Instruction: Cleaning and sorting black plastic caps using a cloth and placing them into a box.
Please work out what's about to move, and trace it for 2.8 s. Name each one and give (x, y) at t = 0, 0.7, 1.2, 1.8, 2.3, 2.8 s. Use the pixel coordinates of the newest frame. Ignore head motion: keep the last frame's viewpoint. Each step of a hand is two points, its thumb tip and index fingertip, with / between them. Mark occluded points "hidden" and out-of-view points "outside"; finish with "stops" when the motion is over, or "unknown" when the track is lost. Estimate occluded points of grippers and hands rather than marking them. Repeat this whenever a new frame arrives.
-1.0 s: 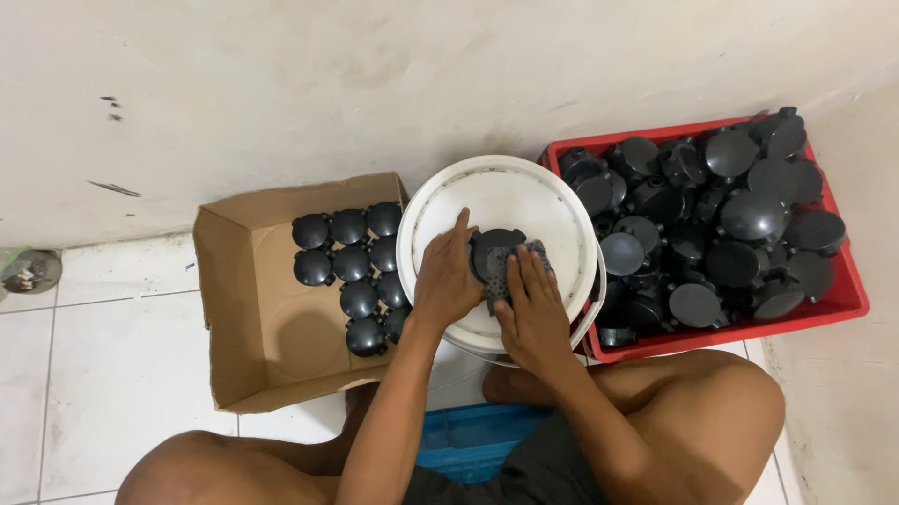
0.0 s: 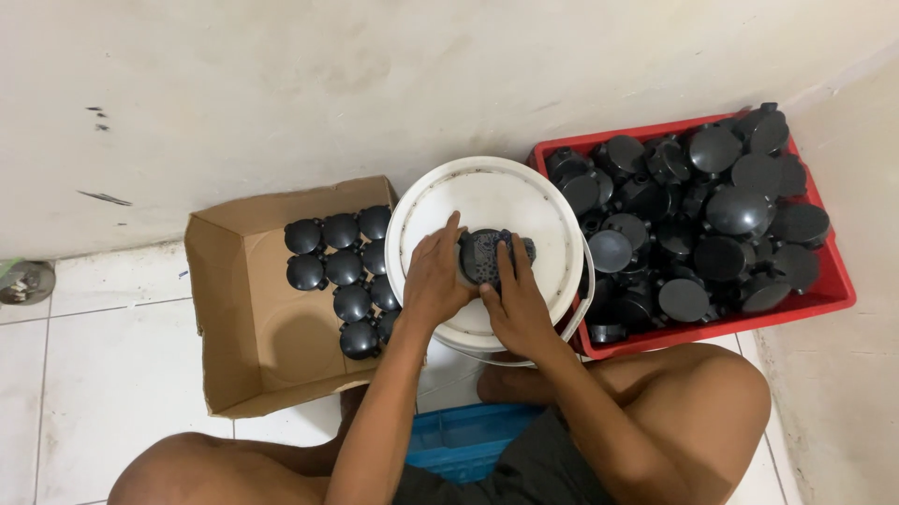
gray patterned cloth: (490, 257) (495, 248) (501, 248) (518, 277) (521, 279) (499, 255)
left hand: (479, 287)/(455, 212) (482, 281)/(464, 218) (488, 287)/(478, 229) (487, 286)/(475, 228) stops
right hand: (488, 284)/(500, 242) (493, 266)/(508, 230) (498, 263)/(514, 232) (511, 283)/(523, 267) (525, 267)/(525, 268) (478, 294)/(492, 254)

